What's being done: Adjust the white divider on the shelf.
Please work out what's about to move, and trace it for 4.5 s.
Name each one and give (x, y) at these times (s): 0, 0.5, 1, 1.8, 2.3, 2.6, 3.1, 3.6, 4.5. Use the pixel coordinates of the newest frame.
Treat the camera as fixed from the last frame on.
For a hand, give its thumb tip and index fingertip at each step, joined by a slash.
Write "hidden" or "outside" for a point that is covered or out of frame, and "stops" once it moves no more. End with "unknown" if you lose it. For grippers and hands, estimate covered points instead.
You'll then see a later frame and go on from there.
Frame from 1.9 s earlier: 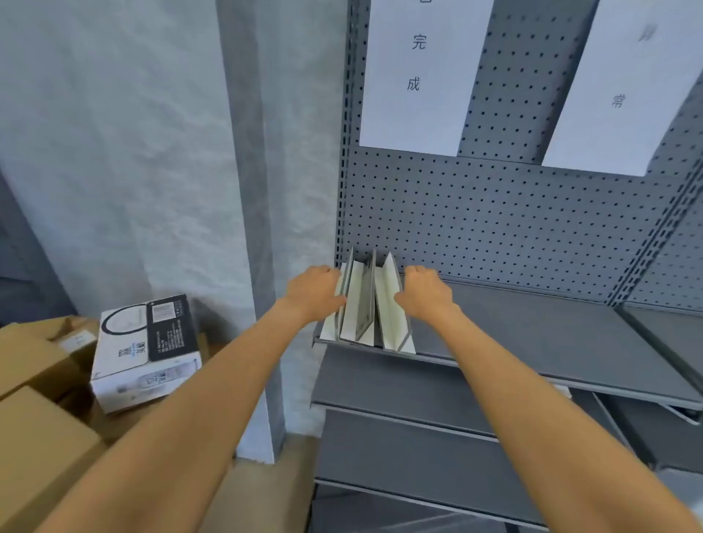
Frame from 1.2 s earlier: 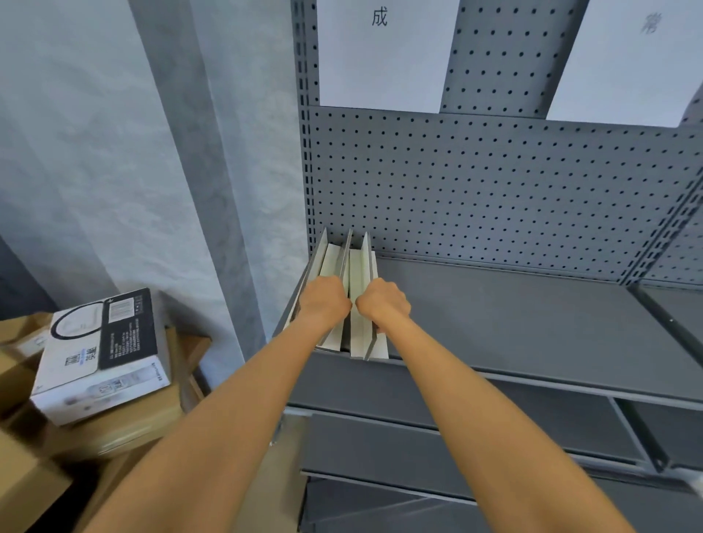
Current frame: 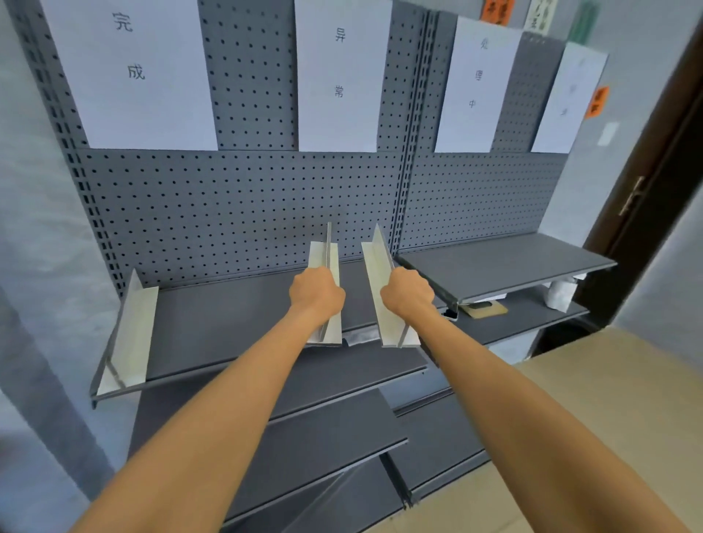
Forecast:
white T-shaped shelf divider: (325, 288) (446, 296) (463, 285) (436, 273) (431, 275) stops
white T-shaped shelf divider: (388, 289) (506, 292) (528, 282) (482, 259) (491, 249) (511, 247) (531, 253) (525, 256) (512, 247)
left hand: (326, 291)/(326, 297) (445, 295)/(450, 300) (468, 284)/(466, 289) (439, 273)/(446, 275) (441, 261)/(430, 265) (481, 245)/(469, 248) (492, 264)/(476, 265) (491, 264)/(475, 263) (484, 243)/(472, 235)
right hand: (394, 288)/(394, 289) (510, 291)/(514, 291) (535, 281)/(543, 282) (491, 257)/(496, 256) (502, 245)/(506, 245) (521, 244)/(525, 244) (540, 252)/(545, 251) (536, 254)/(538, 254) (520, 232)/(512, 223)

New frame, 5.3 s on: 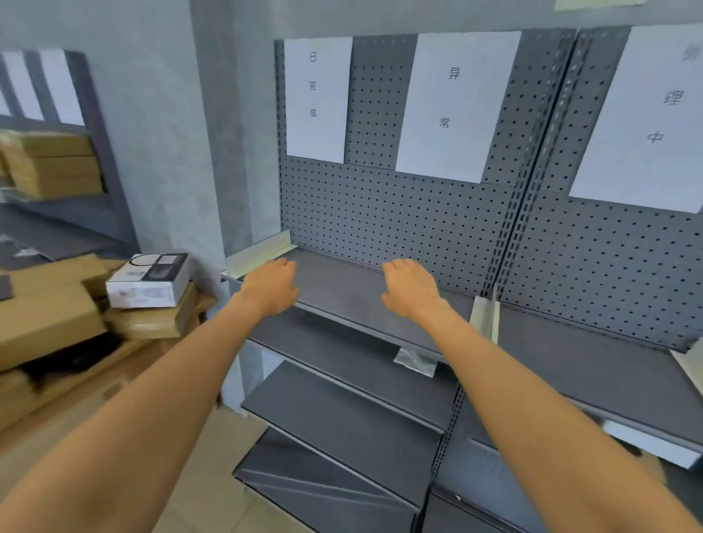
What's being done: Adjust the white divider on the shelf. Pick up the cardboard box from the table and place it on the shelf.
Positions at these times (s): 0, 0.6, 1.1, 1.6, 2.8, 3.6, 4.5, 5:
white T-shaped shelf divider: (259, 254) (259, 254) (259, 254) (266, 266) (328, 283) (328, 279) (307, 258) hidden
left hand: (296, 283)/(290, 267) (232, 247)/(230, 237) (214, 239)/(215, 232) (215, 238)/(222, 232) (304, 277)/(307, 275) (304, 278)/(309, 272) (202, 228)/(201, 219) (78, 245)/(78, 236)
right hand: (387, 286)/(388, 270) (315, 246)/(317, 237) (277, 239)/(282, 232) (249, 241)/(250, 248) (330, 277)/(325, 275) (338, 281)/(331, 276) (244, 223)/(246, 207) (134, 235)/(135, 225)

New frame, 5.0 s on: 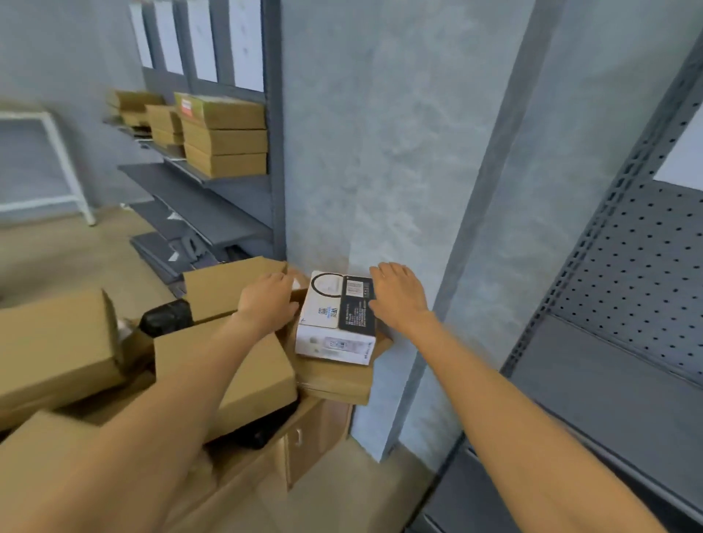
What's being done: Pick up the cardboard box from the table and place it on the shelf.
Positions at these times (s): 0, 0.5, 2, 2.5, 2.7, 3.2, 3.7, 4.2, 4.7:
cardboard box with red-bordered tag: (231, 371) (231, 371) (201, 296) (204, 272) (202, 274) (222, 273) (303, 181) (481, 167) outside
left hand: (298, 297)/(294, 277) (195, 364)/(181, 350) (120, 270)/(117, 299) (153, 271)/(120, 235) (152, 259)/(117, 221) (184, 215)/(146, 179) (230, 198)/(236, 199) (402, 169)/(403, 176) outside
right hand: (376, 293)/(374, 273) (287, 335)/(283, 315) (249, 262)/(260, 264) (278, 209)/(289, 236) (284, 215)/(293, 242) (280, 250)/(292, 221) (377, 187)/(369, 204) (574, 206)/(567, 214) outside

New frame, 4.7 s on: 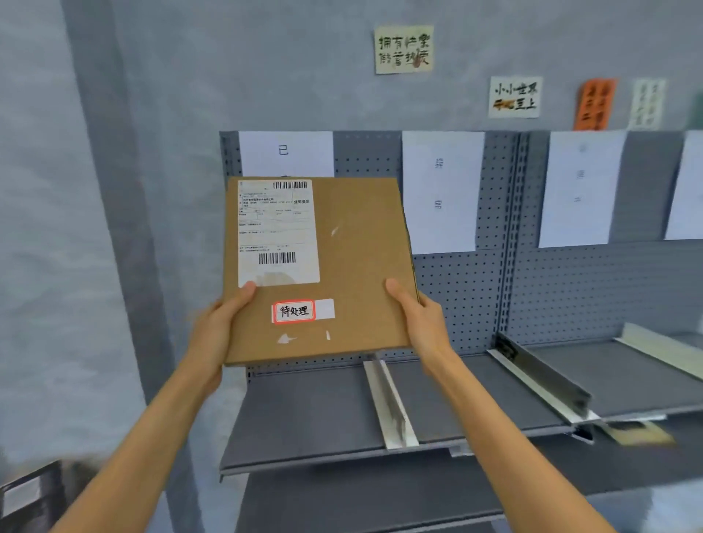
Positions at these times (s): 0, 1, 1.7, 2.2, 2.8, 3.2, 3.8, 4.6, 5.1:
cardboard box with red-bordered tag: (319, 269) outside outside outside outside outside outside outside hidden
left hand: (253, 284)/(258, 286) outside outside outside outside outside/(702, 337) outside/(695, 341) (691, 388)/(657, 357) outside
right hand: (385, 281)/(386, 290) outside outside outside outside outside outside outside outside/(693, 415)

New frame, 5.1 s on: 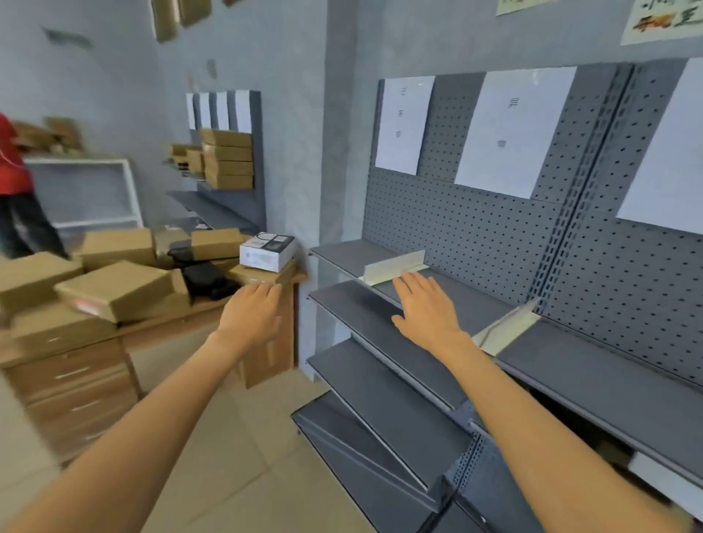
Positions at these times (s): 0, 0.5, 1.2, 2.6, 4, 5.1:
cardboard box with shiny tape and red side sticker: (115, 289) (115, 289) (115, 289) (121, 280) (111, 218) (113, 211)
left hand: (282, 314)/(279, 287) (161, 308)/(152, 281) (120, 296)/(104, 280) (121, 301)/(97, 302) (82, 195)/(42, 190) (97, 201)/(67, 201)
right hand: (391, 310)/(397, 271) (273, 284)/(274, 255) (204, 261)/(200, 235) (169, 276)/(168, 265) (132, 189)/(136, 199) (140, 183)/(149, 182)

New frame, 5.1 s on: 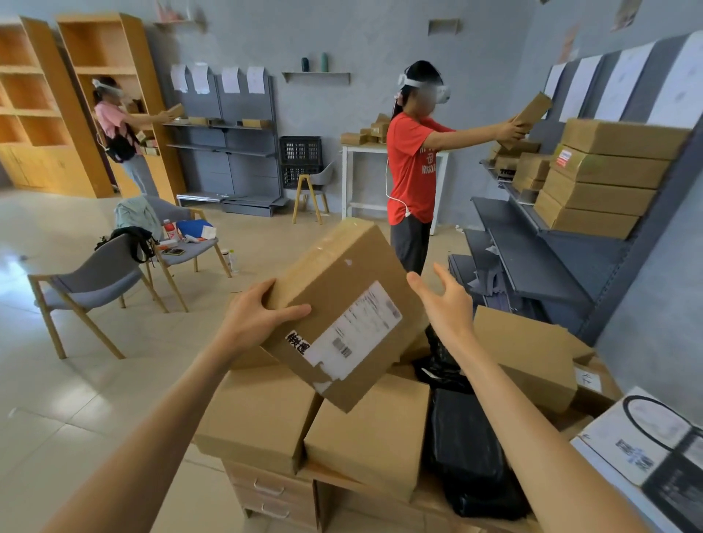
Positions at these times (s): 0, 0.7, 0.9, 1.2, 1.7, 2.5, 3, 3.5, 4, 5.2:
cardboard box with shiny tape and red side sticker: (344, 313) (402, 256) (422, 265) (445, 285) outside hidden hidden hidden hidden hidden
left hand: (312, 306)/(285, 280) (334, 268)/(348, 282) (347, 276)/(368, 298) (357, 289)/(392, 305) (619, 459)/(652, 487) unknown
right hand: (409, 271)/(433, 260) (463, 297)/(465, 294) (488, 310)/(495, 311) (529, 354)/(541, 357) unknown

